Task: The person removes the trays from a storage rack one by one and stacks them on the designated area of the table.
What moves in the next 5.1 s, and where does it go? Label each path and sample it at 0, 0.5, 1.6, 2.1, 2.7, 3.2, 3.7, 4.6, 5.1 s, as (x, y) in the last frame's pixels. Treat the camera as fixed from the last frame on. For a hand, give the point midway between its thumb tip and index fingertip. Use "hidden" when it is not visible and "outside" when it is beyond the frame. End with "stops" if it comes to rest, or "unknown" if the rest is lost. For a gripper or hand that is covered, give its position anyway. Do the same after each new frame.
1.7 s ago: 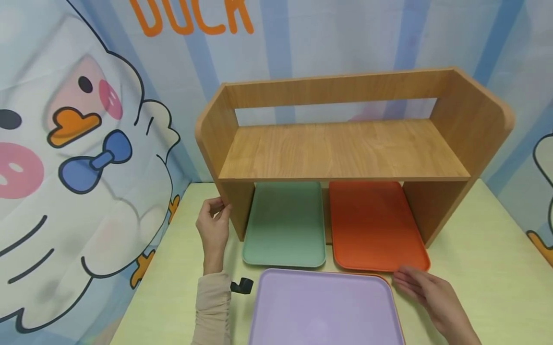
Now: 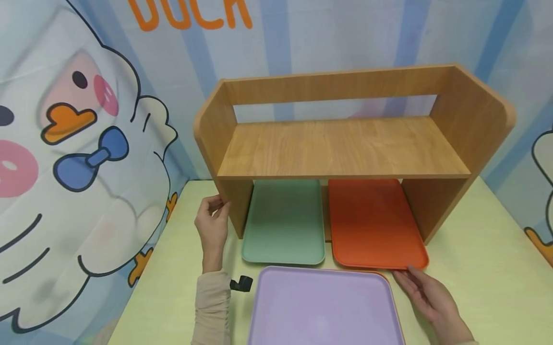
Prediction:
red-orange tray: (373, 217) (373, 216) (376, 219) (375, 219) (371, 223) (365, 227) (358, 232) (346, 241) (339, 247)
right hand: (398, 257) (399, 256) (404, 258) (405, 258) (406, 258) (403, 259) (399, 261) (395, 265) (393, 268)

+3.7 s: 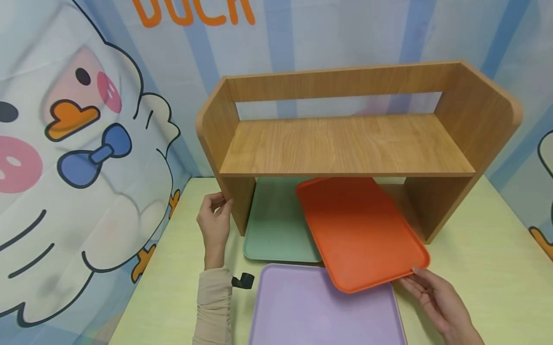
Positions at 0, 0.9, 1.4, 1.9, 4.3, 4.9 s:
red-orange tray: (360, 230) (348, 239) (342, 245) (336, 255) (328, 298) (329, 304)
right hand: (402, 260) (397, 264) (395, 267) (394, 269) (390, 280) (388, 281)

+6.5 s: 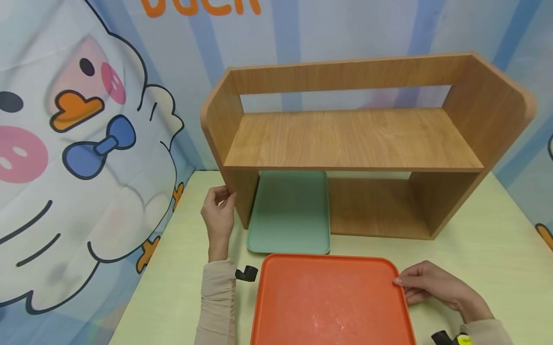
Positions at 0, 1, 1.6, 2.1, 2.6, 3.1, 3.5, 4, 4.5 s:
right hand: (386, 276) (388, 274) (385, 245) (374, 232) (359, 227) (349, 226) (339, 227) (327, 229) (324, 231)

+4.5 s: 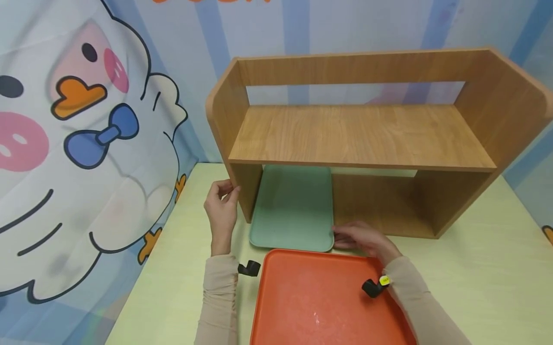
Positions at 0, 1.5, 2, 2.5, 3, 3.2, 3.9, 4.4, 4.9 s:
green tray: (294, 204) (295, 202) (296, 200) (299, 202) (303, 204) (304, 206) (307, 211) (313, 214) (317, 221)
right hand: (327, 228) (327, 230) (331, 226) (335, 228) (340, 230) (341, 231) (347, 235) (355, 236) (361, 238)

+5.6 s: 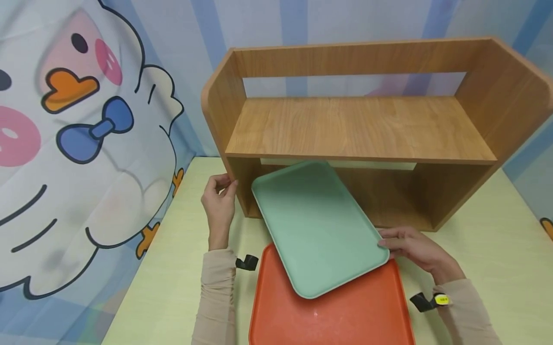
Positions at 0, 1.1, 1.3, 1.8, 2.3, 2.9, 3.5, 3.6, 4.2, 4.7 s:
green tray: (317, 226) (324, 247) (325, 254) (327, 265) (330, 273) (331, 282) (332, 291) stops
right hand: (366, 233) (378, 240) (380, 239) (380, 239) (378, 240) (377, 241) (371, 243) (369, 243) stops

